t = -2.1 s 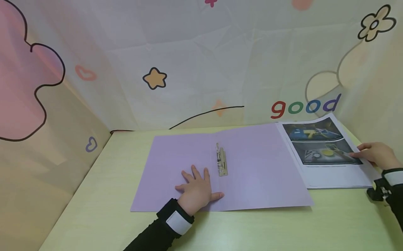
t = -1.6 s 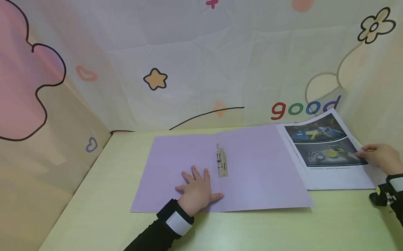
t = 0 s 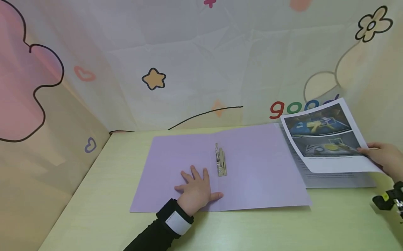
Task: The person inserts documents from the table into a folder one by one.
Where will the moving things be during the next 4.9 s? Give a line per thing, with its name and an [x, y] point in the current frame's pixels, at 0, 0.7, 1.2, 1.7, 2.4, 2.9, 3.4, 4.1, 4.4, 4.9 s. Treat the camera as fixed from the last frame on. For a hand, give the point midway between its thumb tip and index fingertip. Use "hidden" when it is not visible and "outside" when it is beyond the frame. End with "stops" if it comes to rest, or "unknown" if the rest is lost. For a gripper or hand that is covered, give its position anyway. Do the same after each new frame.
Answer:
document with two color photos: [325, 141] [317, 139] [311, 140] [303, 141] [292, 143] [282, 145] [275, 148] [265, 153] [261, 154] [256, 157]
right hand: [354, 148] [347, 146] [339, 146] unknown

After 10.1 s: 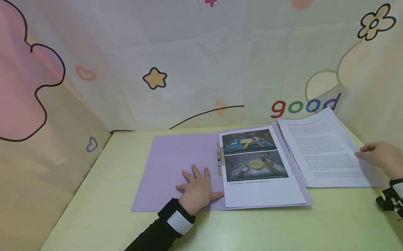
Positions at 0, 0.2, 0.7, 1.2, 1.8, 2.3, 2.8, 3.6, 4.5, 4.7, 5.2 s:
document with dense black text: hidden [325, 148] [326, 147] [326, 146] [327, 143] [323, 140] [314, 137] [298, 141] [280, 147] [276, 148] [270, 151]

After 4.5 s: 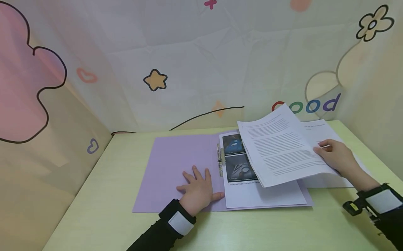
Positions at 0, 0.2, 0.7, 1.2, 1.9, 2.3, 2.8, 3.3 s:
document with dense black text: [280, 148] [276, 149] [270, 151] [264, 155] [259, 160] [258, 165] stops
right hand: [311, 145] [308, 146] [300, 148] [295, 151] [289, 154] [285, 156] [283, 164] [287, 167]

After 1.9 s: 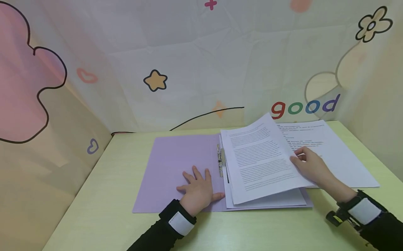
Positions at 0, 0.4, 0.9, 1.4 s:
right hand: [288, 154] [285, 157] [283, 164] [286, 167]

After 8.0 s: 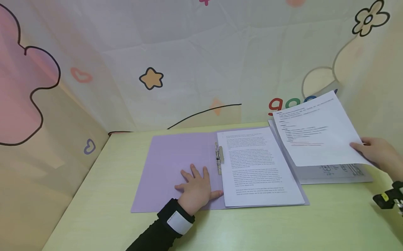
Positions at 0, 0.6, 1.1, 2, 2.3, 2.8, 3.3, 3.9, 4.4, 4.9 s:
document with black and red text: [316, 132] [302, 136] [293, 139] [279, 143] [274, 144] [268, 147] [263, 149] [260, 152] [257, 154] [257, 156]
right hand: [347, 143] [333, 143] [325, 142] [308, 142] [303, 143] [297, 145] [292, 147] [288, 149] [285, 151] [284, 154]

